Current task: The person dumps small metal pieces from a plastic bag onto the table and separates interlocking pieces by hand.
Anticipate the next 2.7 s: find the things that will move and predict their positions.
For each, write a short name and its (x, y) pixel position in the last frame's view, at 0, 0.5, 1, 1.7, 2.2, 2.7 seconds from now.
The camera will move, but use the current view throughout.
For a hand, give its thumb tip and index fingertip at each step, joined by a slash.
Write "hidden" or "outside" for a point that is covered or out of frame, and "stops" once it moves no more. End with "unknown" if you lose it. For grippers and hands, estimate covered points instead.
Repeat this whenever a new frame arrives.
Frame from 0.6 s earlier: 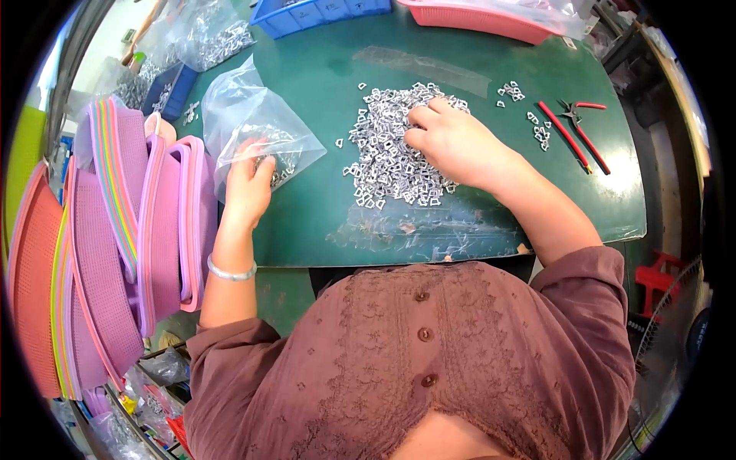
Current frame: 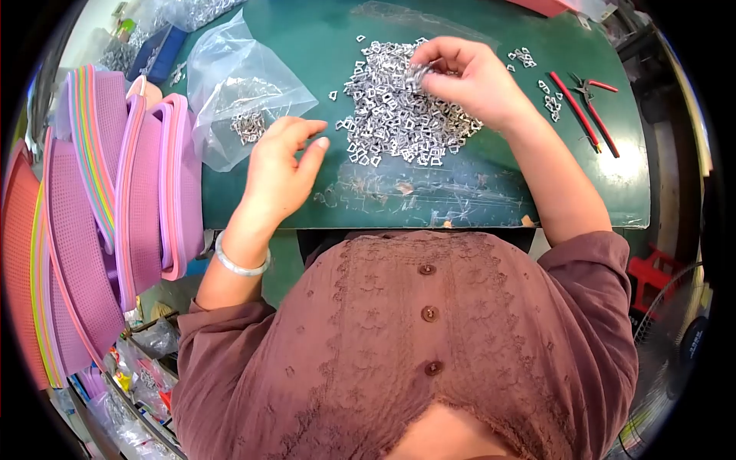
handful of small silver metal pieces: (421, 76) (405, 87) (396, 81) (372, 74) (380, 80) (387, 91)
left hand: (323, 143)/(322, 126) (376, 55)/(425, 67) (378, 52)/(415, 46) (354, 47)/(393, 38) (353, 52)/(395, 46) (363, 54)/(408, 52)
right hand: (422, 83)/(414, 69) (413, 89)/(402, 73) (450, 57)/(425, 45) (405, 61)/(400, 52) (405, 66)/(390, 51) (402, 71)/(391, 60)

